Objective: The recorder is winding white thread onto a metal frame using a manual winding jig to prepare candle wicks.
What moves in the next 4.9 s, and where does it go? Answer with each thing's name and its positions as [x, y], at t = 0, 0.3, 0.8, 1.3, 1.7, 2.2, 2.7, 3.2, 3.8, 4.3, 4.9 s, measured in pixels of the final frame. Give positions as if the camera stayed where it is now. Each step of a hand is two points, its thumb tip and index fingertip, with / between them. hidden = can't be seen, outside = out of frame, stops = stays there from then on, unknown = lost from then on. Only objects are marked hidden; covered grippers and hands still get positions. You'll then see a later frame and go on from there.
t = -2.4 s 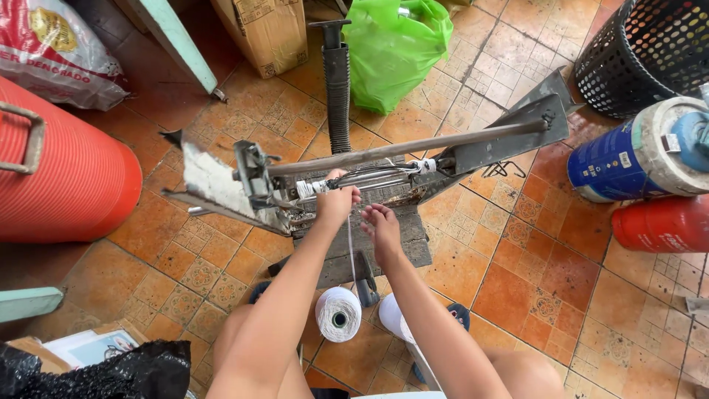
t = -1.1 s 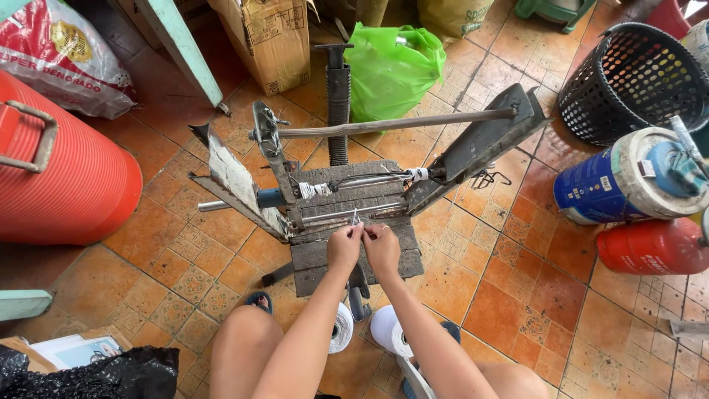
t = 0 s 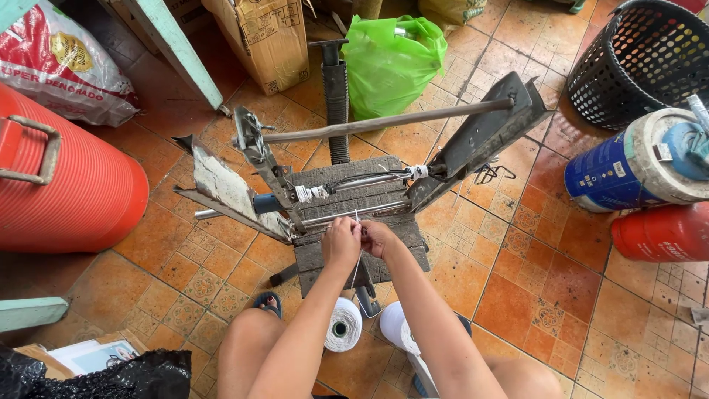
white wick thread: [358, 223] [361, 224] [366, 217] [368, 218] [366, 220] [369, 218] [365, 209] [361, 212] [361, 221] stops
left hand: [359, 228]/[354, 231] [355, 229]/[356, 227] [350, 224]/[352, 221] [365, 224]/[365, 219] [362, 225]/[362, 221] [369, 218]/[366, 217] [365, 207]/[361, 209] [353, 209]/[349, 200] [358, 223]/[356, 222] stops
right hand: [359, 224]/[363, 226] [360, 222]/[365, 229] [367, 219]/[372, 222] [366, 223]/[368, 219] [370, 220]/[372, 216] [368, 222]/[370, 220] [366, 216]/[366, 216] [370, 215]/[371, 214] [363, 224]/[364, 225] stops

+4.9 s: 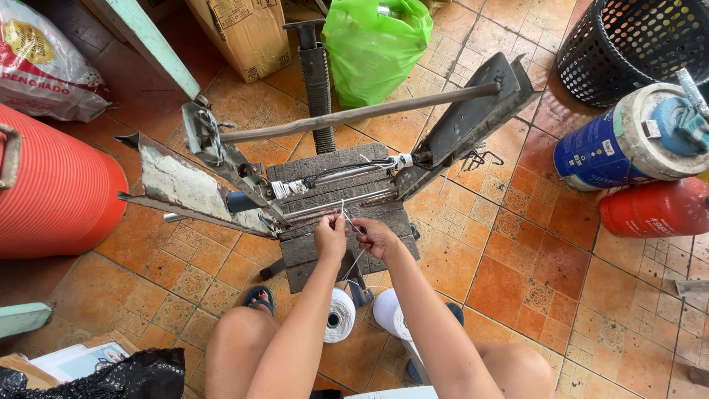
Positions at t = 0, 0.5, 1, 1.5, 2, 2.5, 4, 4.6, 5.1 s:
white wick thread: [346, 217] [346, 208] [344, 208] [345, 206] [347, 206] [346, 206] [343, 244] stops
rectangular metal winding frame: [341, 168] [341, 168] [341, 168] [341, 168] [341, 168] [341, 168] [381, 165] [332, 176] [332, 176]
swivel winding jig with wooden base: [342, 216] [342, 216] [342, 216] [342, 216] [342, 216] [342, 216] [342, 230] [338, 238] [338, 238]
right hand: [351, 222]/[355, 224] [350, 209]/[349, 209] [348, 213]/[348, 213] [352, 209]/[350, 210] [352, 208]/[351, 209] [349, 210]/[351, 212] [372, 261]/[379, 245] [440, 224]/[472, 210] [423, 219]/[439, 197]

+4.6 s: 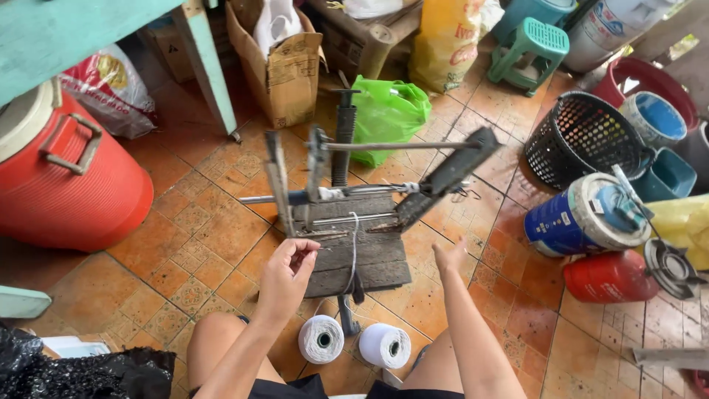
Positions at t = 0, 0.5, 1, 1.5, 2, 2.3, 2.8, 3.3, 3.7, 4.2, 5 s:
white wick thread: [356, 249] [356, 249] [353, 239] [362, 236] [374, 256] [376, 272] [399, 304] [398, 206] [381, 184] [370, 209] [372, 218]
rectangular metal winding frame: [368, 186] [368, 186] [368, 186] [368, 186] [368, 186] [374, 191] [377, 197] [373, 185] [361, 186] [359, 190] [384, 188]
left hand: [313, 257]/[320, 252] [350, 279]/[342, 263] [362, 237]/[347, 230] [364, 266]/[369, 265] [370, 289]/[383, 290] [369, 294]/[382, 295] [391, 332]/[404, 335] [385, 297]/[398, 298] [382, 299]/[392, 302] [373, 306]/[382, 309] [367, 317]/[377, 321]
right hand: [432, 246]/[458, 238] [423, 234]/[436, 218] [431, 225]/[451, 205] [421, 220]/[435, 205] [430, 229]/[440, 214] [449, 248]/[453, 242] [506, 186]/[505, 185] [508, 139]/[503, 128] [497, 178]/[499, 168] [466, 164]/[468, 163] [509, 175]/[504, 174]

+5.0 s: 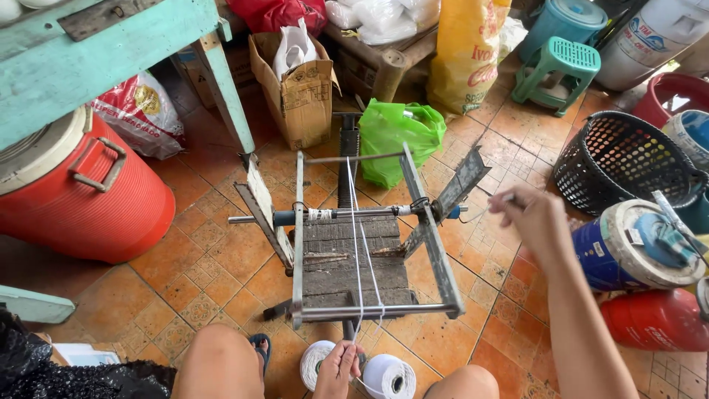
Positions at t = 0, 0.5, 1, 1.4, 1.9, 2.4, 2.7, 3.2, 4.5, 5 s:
white wick thread: [360, 244] [348, 216] [351, 228] [343, 241] [354, 225] [345, 210] [347, 218] [354, 215] [343, 205] [347, 221]
rectangular metal winding frame: [361, 215] [353, 215] [356, 215] [347, 225] [360, 220] [353, 210] [352, 220] [358, 208] [345, 210] [348, 218]
left hand: [351, 348]/[363, 354] [348, 342]/[358, 346] [356, 348]/[365, 353] [363, 361]/[366, 364] [358, 347]/[365, 354] [355, 349]/[365, 356] [357, 336]/[369, 346] [366, 348]/[378, 357] [355, 348]/[365, 355] [356, 351]/[367, 361]
right hand: [499, 204]/[495, 202] [505, 185]/[497, 189] [503, 214]/[498, 216] [468, 222]/[466, 225] [507, 272]/[502, 277] [498, 148]/[494, 153] [510, 211]/[504, 214] [466, 252]/[468, 255] [512, 184]/[506, 188] [462, 234]/[465, 235]

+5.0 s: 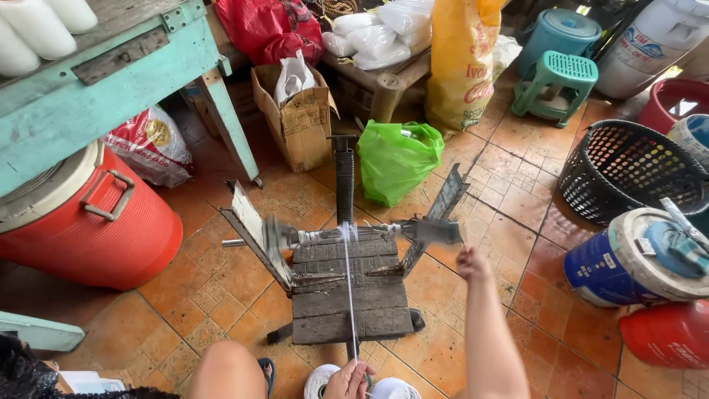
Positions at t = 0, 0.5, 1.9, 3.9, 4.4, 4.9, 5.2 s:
white wick thread: [348, 236] [351, 251] [353, 245] hidden [342, 232] [351, 261] [350, 226]
rectangular metal winding frame: [352, 234] [353, 234] [355, 240] [351, 219] [347, 233] [349, 240] [350, 227]
right hand: [465, 245]/[468, 247] [499, 218]/[494, 232] [463, 259]/[469, 267] [493, 208]/[490, 214] [488, 304]/[485, 307] [507, 186]/[505, 193] [499, 168]/[515, 157]

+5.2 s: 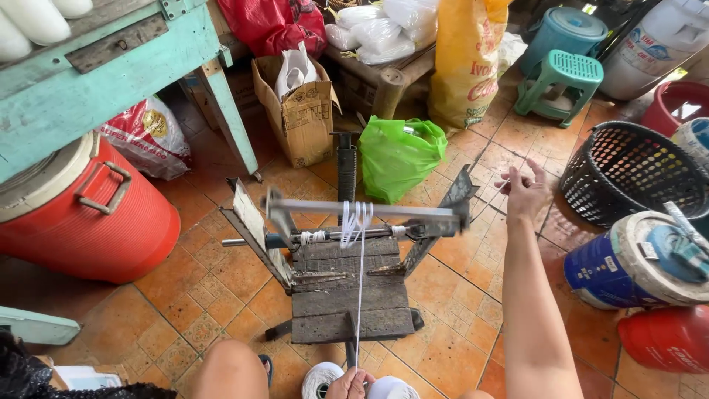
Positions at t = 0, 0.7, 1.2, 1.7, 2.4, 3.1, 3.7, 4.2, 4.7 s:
white wick thread: [356, 224] [350, 227] [352, 247] [358, 251] [353, 241] [349, 224] [355, 256] [356, 246] [356, 236]
right hand: [511, 169]/[528, 158] [445, 262]/[447, 269] [505, 262]/[507, 263] [481, 166]/[482, 159] [477, 220]/[443, 230] [467, 296]/[451, 301] [478, 260]/[471, 251] [473, 175]/[463, 164] [452, 292]/[452, 300]

